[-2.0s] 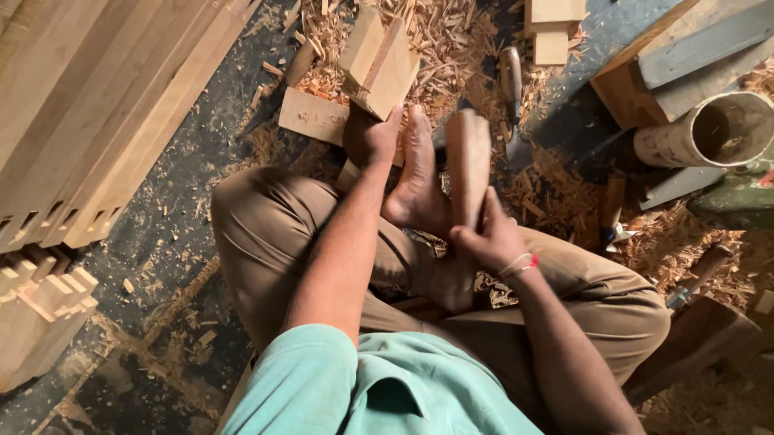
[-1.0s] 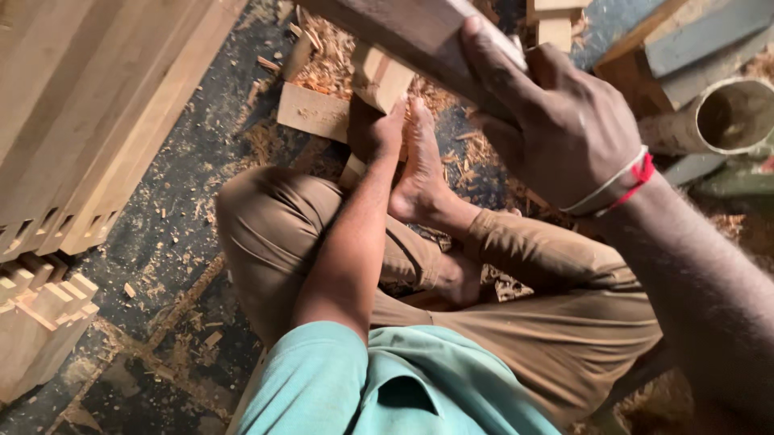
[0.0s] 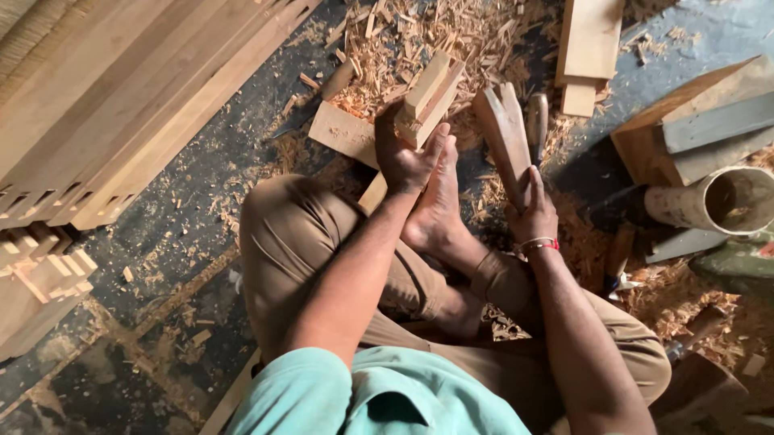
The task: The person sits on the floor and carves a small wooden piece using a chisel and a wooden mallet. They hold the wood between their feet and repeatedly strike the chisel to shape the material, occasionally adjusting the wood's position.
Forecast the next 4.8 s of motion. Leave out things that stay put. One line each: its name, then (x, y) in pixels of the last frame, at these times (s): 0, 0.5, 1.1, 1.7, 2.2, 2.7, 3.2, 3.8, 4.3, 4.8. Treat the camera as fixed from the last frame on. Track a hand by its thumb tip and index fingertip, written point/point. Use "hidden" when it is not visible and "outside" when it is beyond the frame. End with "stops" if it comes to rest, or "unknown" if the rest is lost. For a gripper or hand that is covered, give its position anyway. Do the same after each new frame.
short wooden board with tenons: (429, 99) (431, 89) (430, 99) (415, 36) (452, 15) stops
long wooden rail with mortise slots: (374, 193) (374, 193) (374, 193) (374, 193) (374, 193) (394, 154) (324, 99) outside (64, 327) (262, 293)
left hand: (447, 125)/(400, 104) (427, 123)/(409, 146) (415, 128)/(362, 52) (422, 67)/(401, 43) (344, 47)/(335, 26) (287, 317)/(288, 304) (269, 270)/(267, 252) outside outside (209, 302)/(232, 298)
right hand: (506, 202)/(536, 160) (503, 200)/(537, 161) (501, 203)/(526, 177) (494, 212)/(519, 204) (494, 192)/(515, 169) (403, 199)/(409, 157) (414, 170)/(408, 136) (410, 183)/(413, 152) (425, 194)/(423, 185) (452, 198)/(454, 181)

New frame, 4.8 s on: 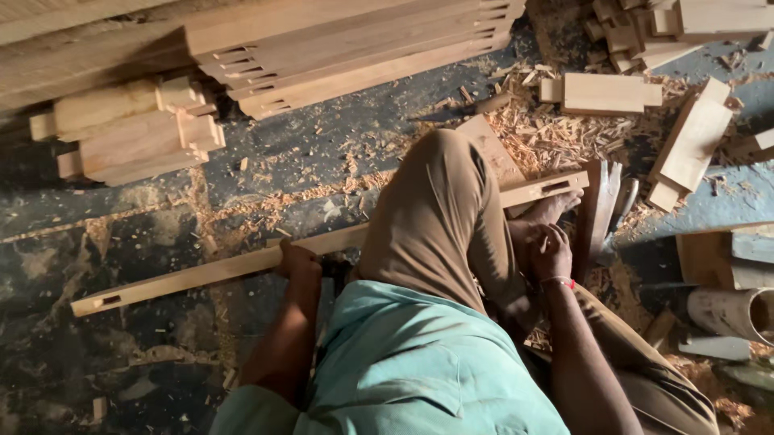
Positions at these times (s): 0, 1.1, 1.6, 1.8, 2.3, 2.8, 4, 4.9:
long wooden rail with mortise slots: (327, 244) (279, 279) (466, 239) (487, 225) (529, 204) (493, 212) (530, 175) (530, 175)
chisel with round wooden handle: (481, 108) (481, 108) (481, 108) (481, 108) (481, 108) (481, 108) hidden (571, 85)
left hand: (287, 226)/(301, 235) (338, 264)/(331, 249) (309, 294)/(307, 285) (362, 142)/(359, 124) (537, 210)/(537, 179) (526, 185)/(538, 162) (516, 81)/(502, 84) (578, 113)/(561, 113)
right hand: (529, 235)/(536, 222) (528, 243)/(537, 232) (523, 249)/(533, 241) (523, 249)/(531, 247) (521, 242)/(527, 237) (498, 218)/(509, 201) (491, 284)/(496, 247) (491, 291)/(493, 256)

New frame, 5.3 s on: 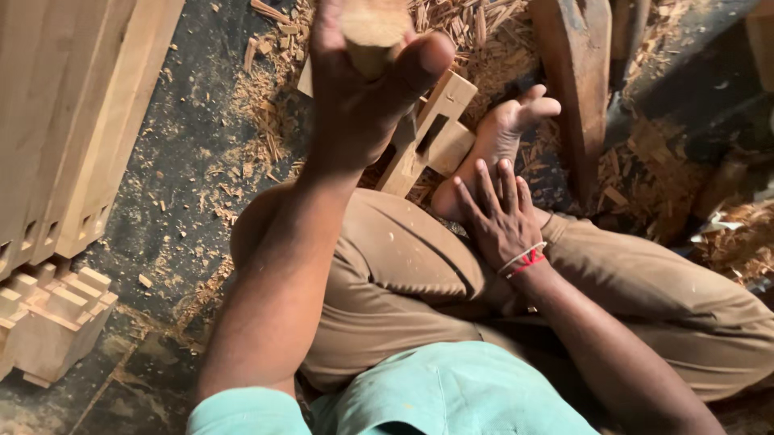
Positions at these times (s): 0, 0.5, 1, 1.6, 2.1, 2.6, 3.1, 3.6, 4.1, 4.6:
wooden club mallet with split end: (577, 79) (577, 79) (577, 79) (577, 79) (577, 79) (569, 62) (561, 63) stops
chisel with round wooden handle: (375, 42) (413, 213) (432, 220) (431, 219) (429, 217) (391, 198) (400, 207) stops
left hand: (430, 61)/(399, 9) (479, 264)/(448, 243) (487, 286)/(460, 277) (482, 289)/(458, 270) (477, 287)/(452, 271) (432, 253)/(418, 241) (440, 243)/(427, 243) (435, 237)/(426, 229) (441, 248)/(434, 240) (439, 251)/(427, 239)
right hand: (475, 214)/(458, 178) (457, 218)/(465, 171) (451, 221)/(460, 180) (451, 224)/(459, 181) (450, 224)/(459, 182) (541, 137)/(599, 92) (541, 138)/(596, 95) stops

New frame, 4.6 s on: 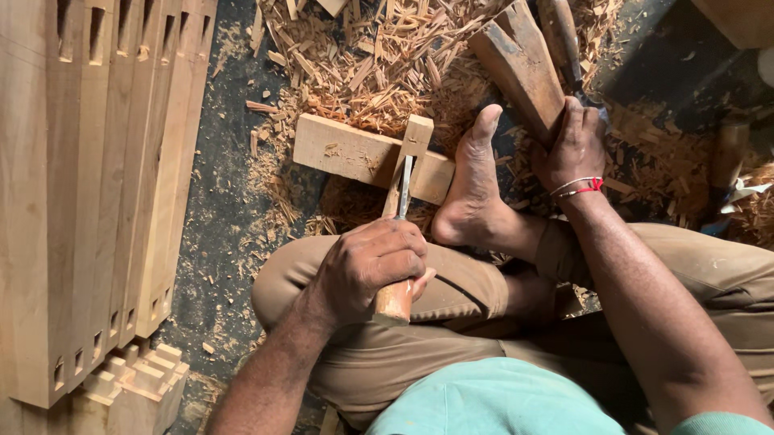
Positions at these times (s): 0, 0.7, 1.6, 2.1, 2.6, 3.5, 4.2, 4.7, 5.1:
wooden club mallet with split end: (524, 75) (523, 76) (547, 106) (560, 204) (556, 200) (551, 199) (550, 199) (548, 198) (535, 196)
chisel with round wooden handle: (398, 239) (386, 238) (396, 243) (398, 243) (397, 241) (397, 241) (396, 241) (397, 241) (384, 227)
left hand: (429, 277)/(413, 268) (416, 266)/(403, 264) (425, 272)/(411, 265) (429, 273)/(412, 266) (428, 270)/(413, 264) (428, 268)/(414, 262) (427, 267)/(414, 261) (429, 267)/(415, 262) (416, 244)/(404, 241)
right hand: (532, 146)/(571, 96) (531, 145)/(568, 97) (557, 176)/(597, 127) (541, 254)/(553, 226) (538, 250)/(550, 227) (536, 251)/(548, 225) (534, 251)/(548, 225) (535, 251)/(549, 222) (542, 263)/(576, 202)

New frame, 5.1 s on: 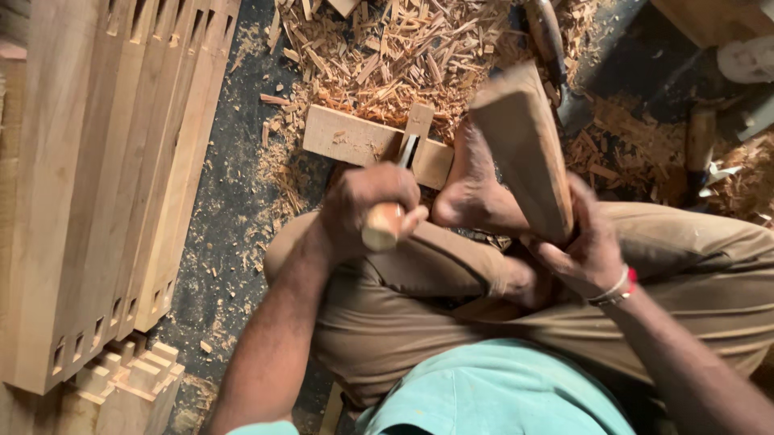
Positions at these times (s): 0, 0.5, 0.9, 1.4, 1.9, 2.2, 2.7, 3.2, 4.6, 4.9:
wooden club mallet with split end: (530, 157) (418, 157) (450, 159) (620, 151) (609, 182) (491, 247) (445, 168) (739, 185) (465, 139) (615, 190)
chisel with round wooden handle: (391, 199) (377, 183) (366, 170) (352, 154) (384, 156) (374, 150) (355, 140) (335, 129) hidden (447, 94)
left hand: (421, 216)/(409, 212) (404, 141)/(398, 135) (430, 140)/(424, 133) (400, 150)/(389, 145) (421, 161)/(410, 156) (430, 153)/(425, 152) (428, 125)/(421, 122) (387, 126)/(373, 120) (466, 100)/(455, 79) (468, 101)/(464, 76)
right hand: (537, 242)/(566, 181) (539, 258)/(520, 178) (561, 223)/(507, 164) (606, 267)/(746, 173) (596, 297)/(743, 220) (546, 282)/(569, 275) (505, 246)/(495, 192) (646, 242)/outside (547, 217)/(539, 163) (549, 227)/(554, 206)

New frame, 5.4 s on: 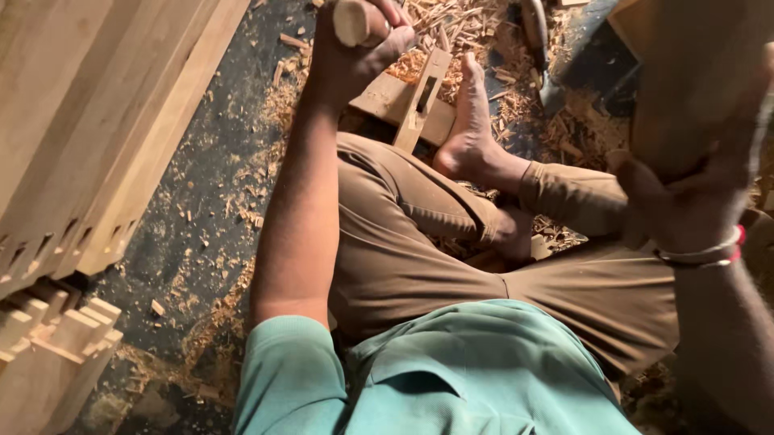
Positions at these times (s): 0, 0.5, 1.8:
wooden club mallet with split end: (695, 85) (580, 67) (527, 167)
chisel with round wooden handle: (358, 27) (429, 62) (279, 161)
left hand: (412, 35)/(400, 29) (453, 75)/(445, 63) (300, 163)/(265, 156)
right hand: (625, 166)/(746, 92) (564, 145)/(613, 52) (533, 206)/(552, 158)

